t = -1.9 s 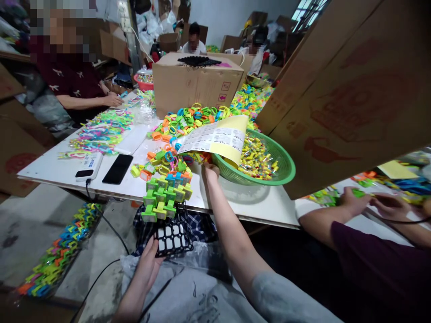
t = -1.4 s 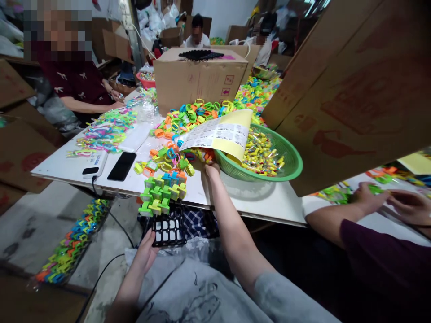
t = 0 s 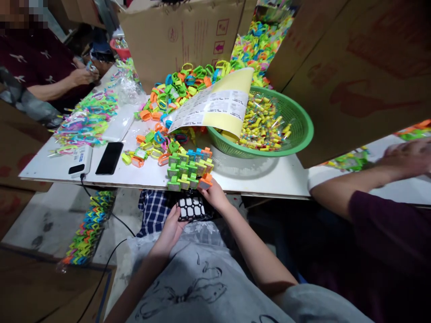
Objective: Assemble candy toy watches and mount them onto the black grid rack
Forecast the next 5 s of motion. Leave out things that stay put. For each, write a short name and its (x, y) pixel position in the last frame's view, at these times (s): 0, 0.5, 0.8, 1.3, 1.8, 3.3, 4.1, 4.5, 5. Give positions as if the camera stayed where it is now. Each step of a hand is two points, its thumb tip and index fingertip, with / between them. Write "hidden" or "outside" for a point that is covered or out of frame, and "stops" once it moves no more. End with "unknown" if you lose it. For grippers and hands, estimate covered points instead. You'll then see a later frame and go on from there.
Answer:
black grid rack: (191, 201) (190, 200) (188, 202) (190, 203) (190, 203) (158, 208) (179, 194) stops
orange candy toy watch: (205, 181) (202, 177) (202, 178) (202, 179) (203, 181) (162, 183) (185, 172) stops
yellow candy toy watch: hidden hidden hidden hidden hidden hidden (206, 173) (199, 170) (196, 170)
left hand: (181, 206)/(183, 201) (181, 206)/(182, 200) (179, 204)/(183, 201) (178, 204)/(183, 201) (179, 204)/(182, 202) (150, 211)/(152, 207) (168, 203)/(173, 196) (168, 201)/(172, 194) (169, 200)/(173, 193)
right hand: (199, 186)/(196, 186) (199, 187)/(193, 187) (200, 187)/(195, 188) (197, 189)/(196, 190) (206, 185)/(203, 171) (200, 153)/(200, 144) (196, 177)/(194, 174) (194, 181)/(188, 175) (192, 183)/(186, 177)

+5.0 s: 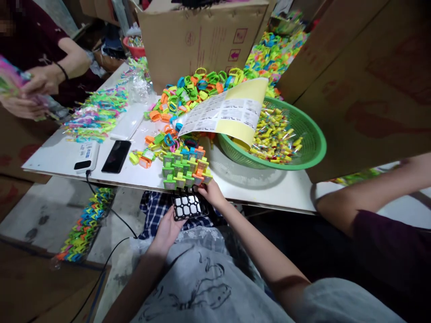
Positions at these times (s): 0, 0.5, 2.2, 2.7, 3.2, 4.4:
black grid rack: (187, 199) (188, 199) (191, 196) (195, 191) stops
orange candy toy watch: (199, 177) (198, 177) (200, 171) (207, 168) stops
yellow candy toy watch: (207, 176) (207, 176) (209, 172) (216, 167) stops
orange candy toy watch: hidden hidden hidden (237, 174) (179, 214) (178, 183)

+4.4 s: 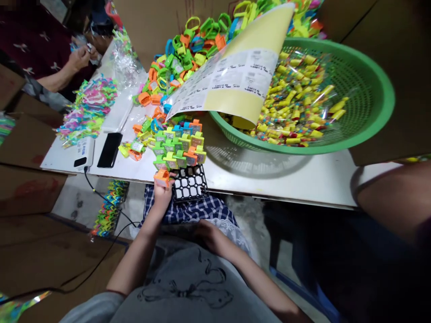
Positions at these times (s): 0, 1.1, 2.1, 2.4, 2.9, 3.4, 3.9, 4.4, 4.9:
orange candy toy watch: hidden hidden hidden hidden hidden hidden hidden (152, 155) (111, 217)
left hand: (172, 177)/(170, 176) (174, 176)/(175, 176) (174, 179)/(178, 178) (174, 180)/(179, 176) (174, 180)/(177, 174) (139, 174)/(142, 166) (153, 146)/(158, 140) (155, 159)/(157, 154) (113, 218)/(111, 207)
right hand: (200, 235)/(191, 239) (218, 198)/(212, 206) (223, 161)/(222, 147) (227, 163)/(224, 146) (225, 165)/(225, 151) (221, 164)/(229, 160) (224, 160)/(236, 167) (223, 161)/(233, 167) (178, 213)/(171, 196)

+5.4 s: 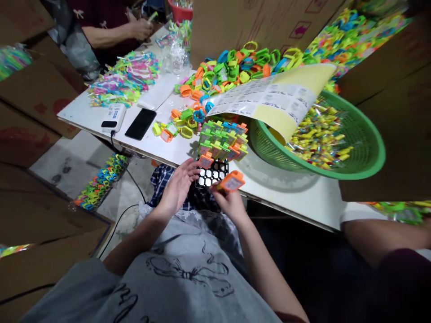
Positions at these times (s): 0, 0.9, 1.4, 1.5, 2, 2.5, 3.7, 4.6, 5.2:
orange candy toy watch: (231, 183) (221, 162) (220, 161) (220, 162) (215, 162) (214, 162) (214, 158) stops
green candy toy watch: (172, 129) (172, 129) (172, 129) (172, 129) (172, 129) (172, 129) (158, 122) (233, 166) (223, 165)
left hand: (184, 171)/(193, 161) (188, 187)/(191, 181) (200, 171)/(202, 163) (202, 170)/(205, 164) (198, 167)/(202, 168) (200, 165)/(203, 168) (160, 119)/(162, 119) (190, 171)/(193, 164) (208, 167)/(206, 162)
right hand: (210, 190)/(208, 190) (209, 172)/(212, 175) (207, 171)/(204, 169) (206, 170)/(204, 168) (204, 170)/(202, 171) (204, 169)/(204, 168) (240, 191)/(233, 194) (218, 172)/(216, 166) (210, 169)/(208, 164)

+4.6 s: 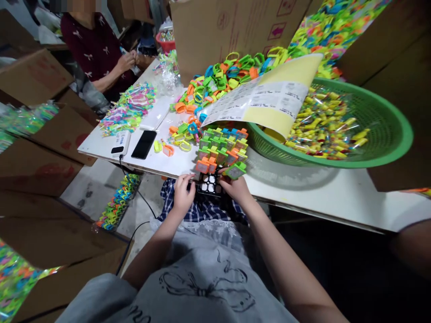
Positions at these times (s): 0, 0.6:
green candy toy watch: (235, 171) (225, 171)
left hand: (193, 182)/(195, 175) (210, 176)/(208, 171)

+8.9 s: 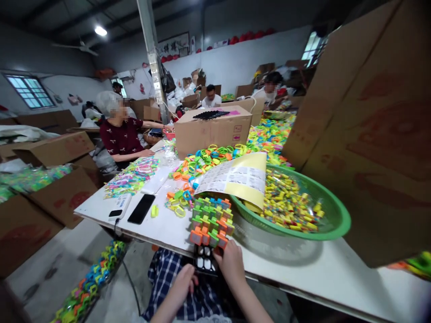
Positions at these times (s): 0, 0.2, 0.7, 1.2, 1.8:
yellow candy toy watch: (179, 211) (179, 211) (179, 210) (200, 306) (242, 241)
left hand: (189, 262)/(191, 273) (172, 231)/(174, 234) (178, 213)/(179, 206) (209, 304)/(185, 294) (202, 276)/(201, 283)
right hand: (216, 249)/(214, 246) (218, 251)/(213, 242) (219, 253)/(216, 242) (205, 304)/(196, 291) (227, 245)/(223, 243)

